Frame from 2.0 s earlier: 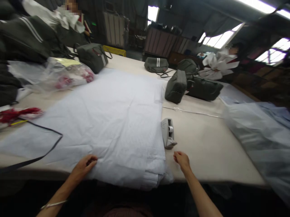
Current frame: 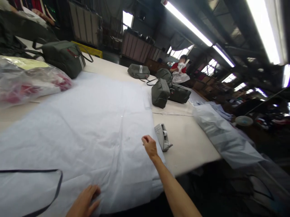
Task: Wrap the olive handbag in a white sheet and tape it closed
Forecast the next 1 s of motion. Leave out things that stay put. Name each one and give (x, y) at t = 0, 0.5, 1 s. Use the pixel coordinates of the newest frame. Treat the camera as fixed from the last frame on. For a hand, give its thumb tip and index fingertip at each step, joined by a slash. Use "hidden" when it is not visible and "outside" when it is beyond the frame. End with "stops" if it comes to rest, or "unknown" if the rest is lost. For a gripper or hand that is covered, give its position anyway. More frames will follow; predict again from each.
left hand: (97, 201)/(98, 196) (90, 189)/(94, 179) (79, 171)/(76, 158)

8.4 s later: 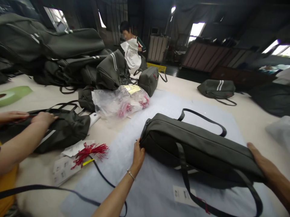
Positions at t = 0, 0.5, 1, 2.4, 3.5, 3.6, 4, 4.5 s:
olive handbag with white stripes: (201, 152) (184, 140) (184, 144) (205, 157) (204, 151) (205, 153) (202, 152) (208, 161)
left hand: (142, 150)/(140, 138) (149, 142)/(145, 135) (152, 144)/(145, 135) (173, 133)/(169, 136) (206, 115)/(198, 112) (212, 111)/(206, 113) (235, 142)/(221, 145) (229, 135)/(213, 144)
right hand: (247, 144)/(246, 154) (256, 139)/(246, 148) (259, 145)/(250, 152) outside outside outside (272, 123)/(277, 107) (265, 165)/(250, 133)

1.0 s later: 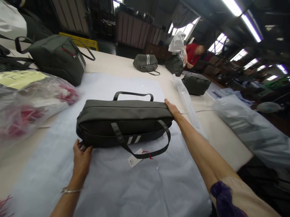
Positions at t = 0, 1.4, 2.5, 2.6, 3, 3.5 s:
olive handbag with white stripes: (125, 124) (126, 133) (126, 127) (126, 128) (119, 132) (109, 145)
left hand: (93, 144)/(80, 139) (91, 126)/(92, 130) (126, 90)/(124, 89) (126, 84)/(128, 88) (136, 109)/(134, 115) (128, 105)/(127, 118)
right hand: (165, 99)/(164, 106) (166, 159)/(167, 152) (172, 95)/(169, 88) (165, 85)/(164, 81) (153, 81)/(156, 67) (137, 125)/(114, 100)

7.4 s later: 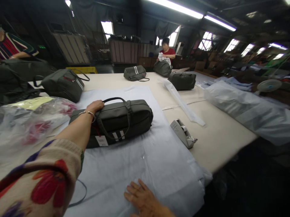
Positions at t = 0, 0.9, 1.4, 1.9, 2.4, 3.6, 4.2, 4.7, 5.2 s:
olive handbag with white stripes: (116, 123) (124, 121) (121, 130) (115, 135) (94, 142) hidden hidden (107, 119) (105, 147)
white wrapping sheet: (127, 154) (127, 154) (127, 154) (127, 154) (127, 154) (127, 154) (117, 117) (119, 104) (119, 96)
left hand: (108, 103)/(106, 102) (69, 127)/(80, 126) (65, 139)/(75, 136) (67, 139)/(76, 136) (80, 114)/(80, 106) unknown

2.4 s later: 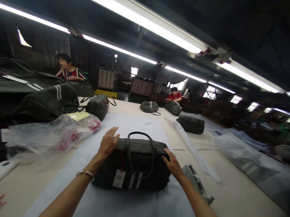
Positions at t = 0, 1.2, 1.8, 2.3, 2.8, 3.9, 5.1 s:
olive handbag with white stripes: (132, 164) hidden hidden (131, 145) (132, 166) stops
white wrapping sheet: (127, 196) (127, 196) (128, 145) (138, 134) (143, 127) (132, 153) (130, 154)
right hand: (163, 157)/(164, 150) (148, 127)/(148, 126) (147, 128)/(147, 127) (151, 118)/(152, 118) (151, 135)/(154, 138) (162, 163)/(157, 163) (189, 146)/(188, 152)

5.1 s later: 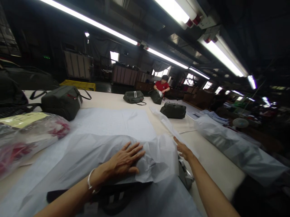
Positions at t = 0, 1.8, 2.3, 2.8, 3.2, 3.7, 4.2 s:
white wrapping sheet: (111, 156) (104, 153) (109, 156) (112, 145) (109, 153) (115, 155) (110, 152)
right hand: (174, 136)/(173, 141) (132, 153)/(132, 142) (133, 151)/(132, 142) (134, 146)/(134, 138) (133, 153)/(133, 143) (132, 156)/(132, 144) (131, 167)/(139, 143)

